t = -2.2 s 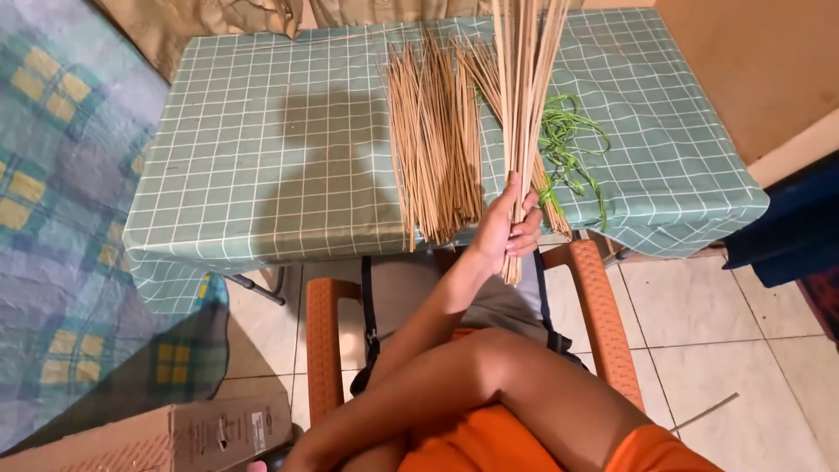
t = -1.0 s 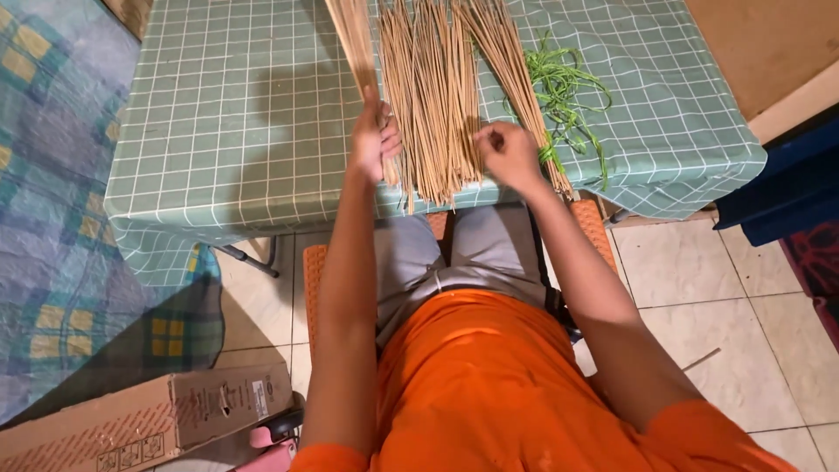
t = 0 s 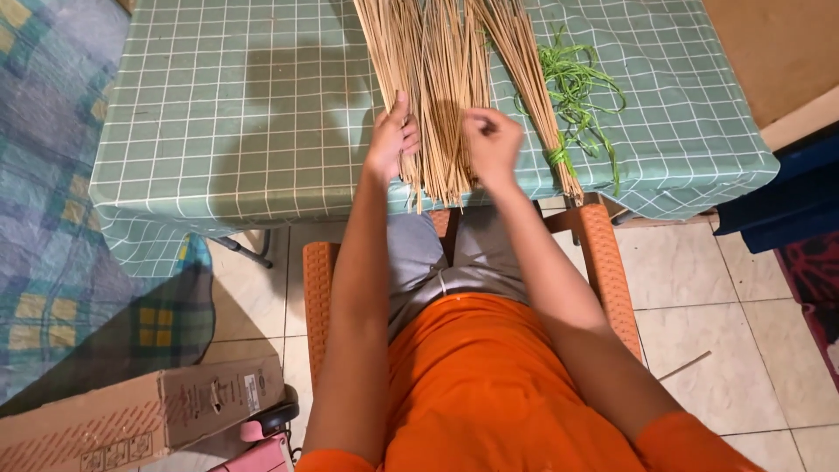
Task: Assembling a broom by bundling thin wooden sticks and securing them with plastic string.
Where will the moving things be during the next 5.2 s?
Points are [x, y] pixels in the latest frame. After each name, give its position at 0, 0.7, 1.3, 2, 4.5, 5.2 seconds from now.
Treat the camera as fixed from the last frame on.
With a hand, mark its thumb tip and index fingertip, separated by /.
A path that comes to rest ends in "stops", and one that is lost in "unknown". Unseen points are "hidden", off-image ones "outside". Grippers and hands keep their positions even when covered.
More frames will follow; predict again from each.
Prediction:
bundle of thin wooden sticks: [389, 63] [350, 68] [363, 61] [359, 89] [361, 90] [375, 88]
left hand: [400, 86]/[402, 118] [388, 95]/[394, 95] [355, 74]/[390, 97] [352, 123]/[388, 146] [393, 130]/[407, 146] [396, 137]/[413, 151]
right hand: [469, 123]/[459, 115] [406, 151]/[405, 133] [410, 185]/[415, 163] [479, 189]/[460, 160] unknown

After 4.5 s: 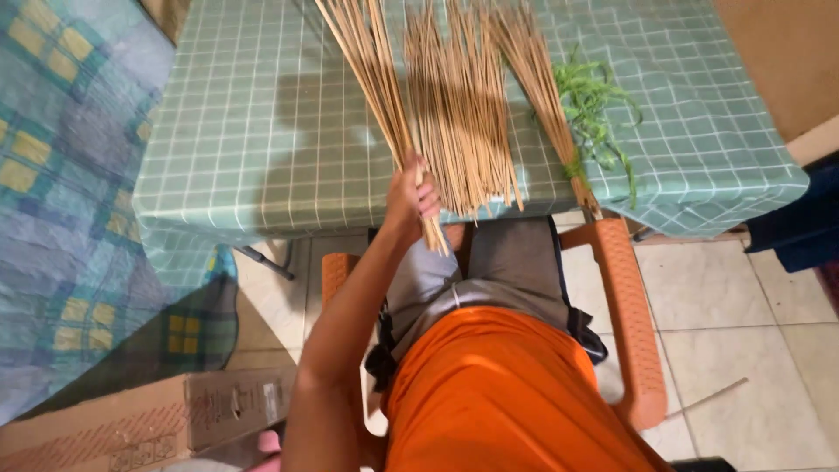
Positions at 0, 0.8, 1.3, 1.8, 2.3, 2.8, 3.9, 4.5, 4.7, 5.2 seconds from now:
bundle of thin wooden sticks: [387, 111] [400, 109] [399, 106] [400, 105] [399, 104] [393, 109] [384, 104] [396, 120] [401, 114] [400, 125]
thin wooden stick: hidden hidden hidden hidden hidden hidden hidden [526, 128] [473, 165] hidden
left hand: [417, 148]/[430, 163] [419, 155]/[436, 168] [418, 156]/[434, 170] [408, 153]/[433, 170] [395, 154]/[432, 168] [408, 152]/[430, 166] [407, 155]/[429, 180] [420, 159]/[436, 181] [432, 159]/[452, 175] [437, 167]/[446, 198]

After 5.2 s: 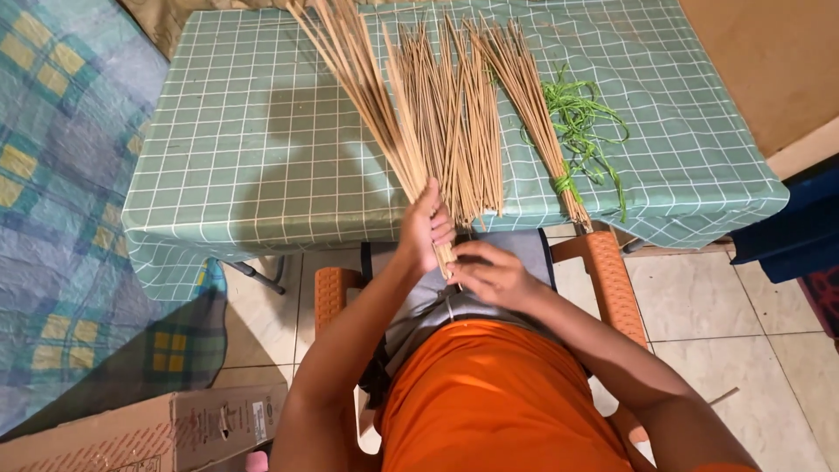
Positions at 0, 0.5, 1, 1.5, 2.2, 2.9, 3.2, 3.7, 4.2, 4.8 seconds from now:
bundle of thin wooden sticks: [391, 138] [397, 140] [377, 132] [394, 139] [420, 141] [426, 139] [409, 140] [357, 134] [367, 142] [359, 134]
thin wooden stick: hidden hidden hidden [481, 159] [451, 163] [464, 167] [485, 128] [382, 153] hidden hidden
left hand: [427, 178]/[436, 208] [431, 184]/[443, 213] [405, 169]/[419, 197] [425, 175]/[433, 202] [458, 195]/[474, 207] [454, 196]/[456, 211] [431, 172]/[441, 214] [401, 165]/[416, 185] [416, 174]/[425, 204] [413, 175]/[412, 203]
right hand: [453, 274]/[452, 269] [456, 271]/[450, 264] [479, 223]/[475, 220] [498, 239]/[500, 244] [465, 249]/[464, 249] [472, 159]/[484, 135] [485, 182]/[497, 159] [464, 248]/[458, 241] [462, 225]/[451, 209] [490, 210]/[484, 212]

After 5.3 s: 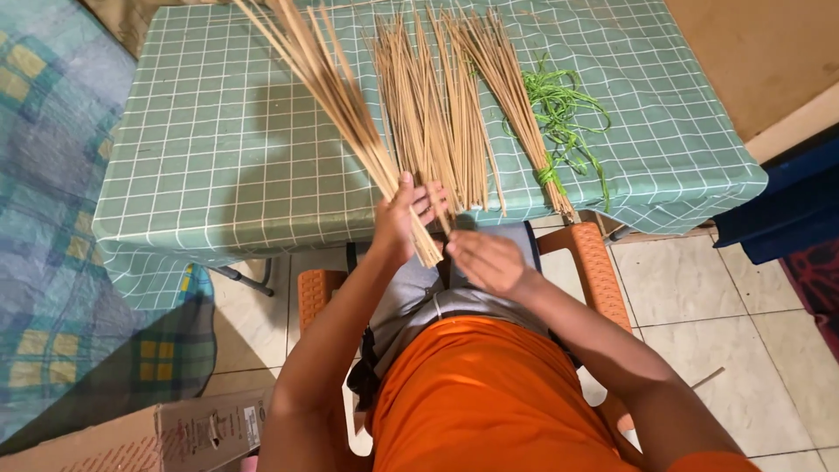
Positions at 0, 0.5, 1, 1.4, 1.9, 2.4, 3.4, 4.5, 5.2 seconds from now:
bundle of thin wooden sticks: [357, 131] [369, 134] [335, 133] [338, 133] [342, 139] [337, 138] [328, 142] [309, 139] [312, 142]
left hand: [408, 172]/[424, 182] [404, 176]/[420, 200] [380, 165]/[388, 192] [380, 161]/[389, 189] [389, 172]/[395, 172] [374, 164]/[378, 157] [373, 165]/[374, 172] [353, 159]/[365, 154] [354, 160]/[365, 161]
right hand: [454, 253]/[453, 256] [432, 276]/[434, 255] [504, 212]/[496, 207] [516, 208]/[513, 204] [437, 238]/[422, 239] [476, 215]/[471, 210] [504, 187]/[505, 194] [426, 243]/[417, 222] [475, 209]/[468, 207]

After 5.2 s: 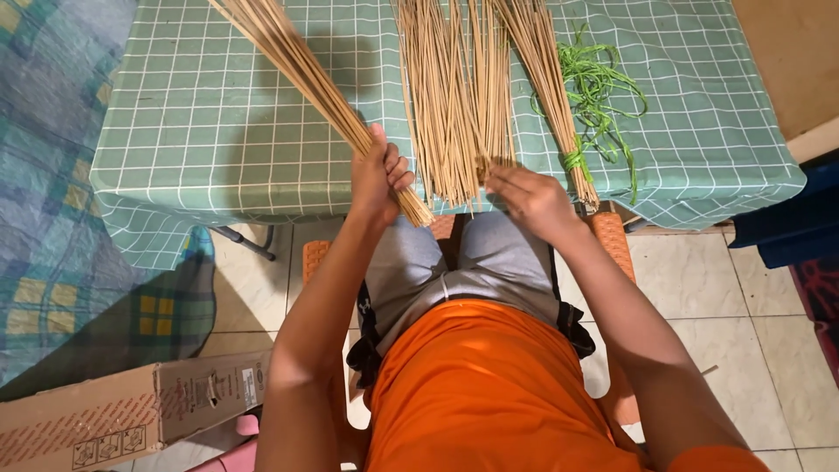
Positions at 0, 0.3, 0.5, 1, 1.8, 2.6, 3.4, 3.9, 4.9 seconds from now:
bundle of thin wooden sticks: [328, 102] [346, 98] [378, 106] [382, 106] [362, 103] [367, 105] [358, 99] [335, 170] [322, 162]
thin wooden stick: hidden [490, 98] [413, 136] hidden hidden hidden hidden hidden hidden
left hand: [372, 126]/[383, 127] [392, 132]/[405, 138] [419, 139]/[446, 153] [410, 147]/[429, 176] [400, 135]/[420, 153] [432, 150]/[438, 188] [456, 164]/[459, 191] [474, 203]/[473, 198] [439, 183]/[454, 184]
right hand: [494, 189]/[487, 186] [517, 184]/[508, 174] [469, 252]/[447, 233] [444, 257]/[441, 227] [495, 207]/[491, 201] [447, 277]/[445, 233] [453, 231]/[456, 172] [487, 223]/[476, 170] [654, 63]/[657, 49]

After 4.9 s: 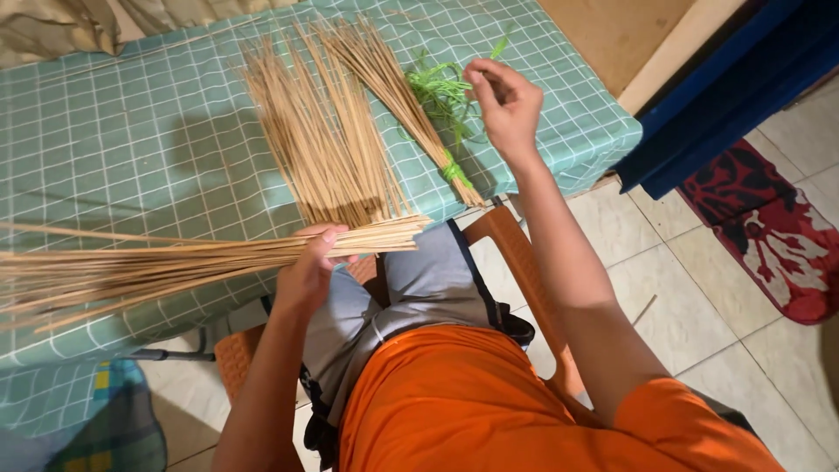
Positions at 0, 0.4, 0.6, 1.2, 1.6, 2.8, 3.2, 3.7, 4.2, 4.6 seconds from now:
bundle of thin wooden sticks: [197, 260] [252, 261] [246, 264] [224, 271] [215, 269] [194, 274] [169, 286] [193, 284] [187, 296] [155, 279]
green plastic string: [488, 66] [406, 179] [362, 193] [365, 235] [371, 235] [364, 244] [375, 249] [352, 240] [351, 234] [367, 248]
left hand: [329, 237]/[348, 231] [341, 230]/[360, 225] [359, 231]/[374, 223] [339, 242]/[352, 230] [341, 250]/[357, 240] [326, 247]/[345, 240] [346, 252]/[358, 245] [312, 244]/[329, 235] [324, 237]/[343, 228] [341, 244]/[349, 237]
right hand: [473, 75]/[470, 62] [386, 227]/[390, 209] [373, 238]/[377, 255] [380, 241]/[360, 226] [379, 176]/[376, 188] [355, 210]/[346, 206] [385, 207]/[372, 206] [378, 200]/[355, 197] [368, 219]/[350, 225] [357, 192]/[381, 200]

